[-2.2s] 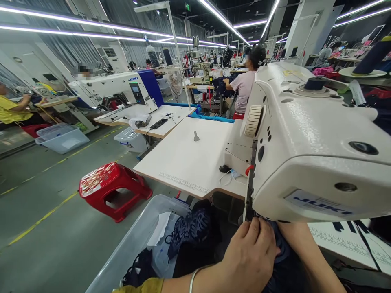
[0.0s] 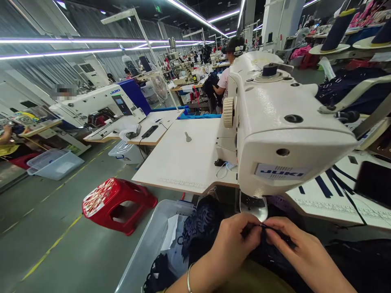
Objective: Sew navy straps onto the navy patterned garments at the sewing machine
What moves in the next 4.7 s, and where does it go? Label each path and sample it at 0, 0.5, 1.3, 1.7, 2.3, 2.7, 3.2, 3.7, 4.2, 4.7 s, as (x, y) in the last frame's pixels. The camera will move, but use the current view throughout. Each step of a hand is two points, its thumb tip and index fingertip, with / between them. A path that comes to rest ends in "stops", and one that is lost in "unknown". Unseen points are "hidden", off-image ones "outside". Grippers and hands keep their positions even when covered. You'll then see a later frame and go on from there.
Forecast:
navy patterned garment: (269, 256) (266, 257) (268, 253) (274, 262) (274, 255) (273, 260) (273, 264) (271, 264) (270, 262) (265, 248)
navy strap with slider: (263, 228) (263, 230) (263, 230) (267, 236) (269, 231) (274, 234) (281, 231) (282, 233) (277, 224) (262, 208)
left hand: (254, 227)/(261, 226) (255, 229)/(260, 228) (254, 231)/(265, 232) (267, 252)/(269, 253) (266, 237)/(254, 232) (271, 241)/(265, 239) (263, 241)/(264, 242) (260, 242)/(268, 242) (264, 242)/(262, 239) (245, 226)/(252, 218)
right hand: (269, 232)/(263, 226) (265, 232)/(264, 234) (267, 235)/(262, 238) (268, 228)/(263, 234) (287, 241)/(276, 233) (276, 244)/(263, 231) (274, 239)/(276, 242) (273, 241)/(275, 244) (271, 234)/(272, 234) (259, 206)/(263, 208)

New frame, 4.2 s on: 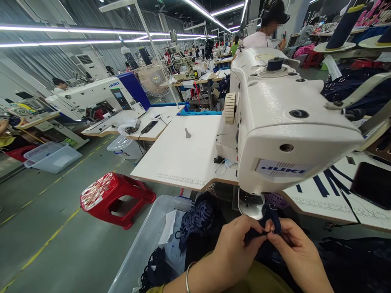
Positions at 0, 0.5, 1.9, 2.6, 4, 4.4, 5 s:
navy patterned garment: (266, 257) (262, 244) (270, 240) (271, 237) (255, 242) (222, 225) (264, 255)
navy strap with slider: (274, 221) (260, 205) hidden hidden hidden hidden hidden
left hand: (261, 238)/(259, 235) (242, 222)/(250, 214) (257, 219)/(257, 202) (257, 219)/(258, 200) (238, 234)/(240, 240) (179, 195)/(177, 195) (249, 236)/(251, 241)
right hand: (268, 230)/(268, 230) (257, 203)/(261, 205) (259, 185)/(258, 180) (258, 184)/(258, 182) (257, 201)/(251, 203) (252, 221)/(255, 230) (266, 215)/(266, 225)

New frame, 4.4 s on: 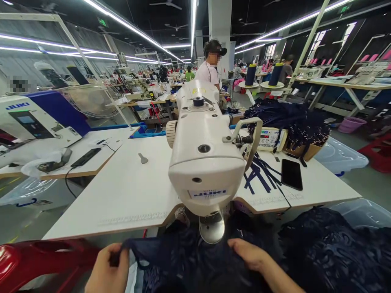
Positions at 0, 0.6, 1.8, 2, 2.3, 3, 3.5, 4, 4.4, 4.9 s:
navy patterned garment: (189, 265) (233, 281) (223, 270) (226, 264) (230, 259) (234, 255) (234, 252) (233, 253) (235, 248) (231, 260)
left hand: (130, 246)/(127, 247) (218, 264)/(220, 269) (209, 245)/(217, 230) (212, 246)/(222, 231) (209, 242)/(215, 224) (209, 238)/(213, 219) (210, 237)/(212, 219) (207, 239)/(211, 219) (230, 247)/(215, 222) (216, 252)/(219, 227)
right hand: (219, 243)/(224, 252) (229, 232)/(231, 242) (217, 221)/(221, 221) (219, 212)/(219, 215) (219, 209)/(219, 209) (220, 206)/(216, 203) (220, 207)/(217, 207) (218, 208)/(216, 209) (220, 206)/(216, 204) (222, 212)/(224, 210)

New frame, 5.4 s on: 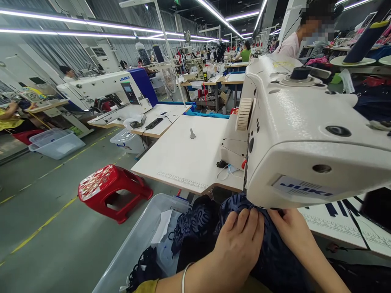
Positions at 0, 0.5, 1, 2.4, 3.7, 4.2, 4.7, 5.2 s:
navy patterned garment: (272, 254) (272, 253) (270, 247) (291, 274) (263, 258) (266, 259) (267, 258) (275, 259)
left hand: (258, 234)/(262, 215) (258, 232)/(261, 215) (257, 234)/(259, 213) (276, 249)/(268, 255) (253, 226)/(259, 226) (262, 234)/(266, 229) (262, 235)/(267, 229) (264, 236)/(265, 221)
right hand: (267, 205)/(266, 208) (266, 204)/(267, 211) (267, 206)/(265, 211) (305, 212)/(299, 218) (269, 207)/(274, 212) (268, 207)/(272, 215) (268, 207)/(271, 214) (267, 200)/(263, 196)

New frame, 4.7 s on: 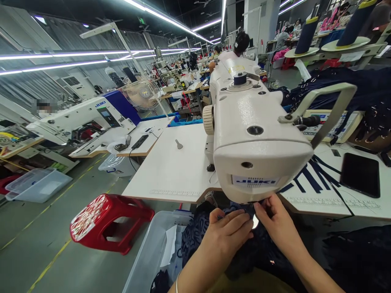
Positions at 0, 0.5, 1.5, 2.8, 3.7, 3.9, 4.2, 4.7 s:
navy patterned garment: (260, 252) (268, 251) (270, 245) (271, 246) (267, 245) (267, 252) (269, 259) (262, 263)
left hand: (251, 231)/(255, 224) (255, 231)/(253, 216) (258, 228)/(253, 209) (260, 230)/(254, 208) (259, 231)/(251, 208) (258, 230)/(252, 207) (259, 231)/(256, 209) (272, 285)/(250, 290)
right hand: (255, 202)/(260, 208) (254, 194)/(251, 192) (252, 190)/(250, 195) (252, 190)/(247, 190) (261, 201)/(256, 194) (265, 227)/(260, 219) (263, 232)/(256, 223) unknown

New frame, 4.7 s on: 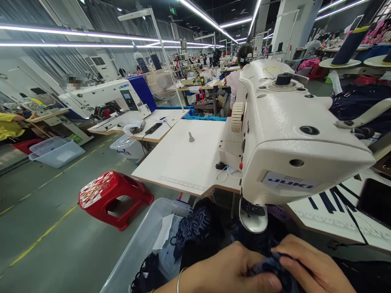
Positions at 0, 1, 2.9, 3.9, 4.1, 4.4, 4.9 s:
navy patterned garment: (269, 265) (267, 254) (299, 250) (266, 252) stops
left hand: (280, 287)/(252, 287) (258, 234)/(264, 219) (274, 260)/(262, 215) (246, 229)/(256, 221) (246, 227)/(257, 217) stops

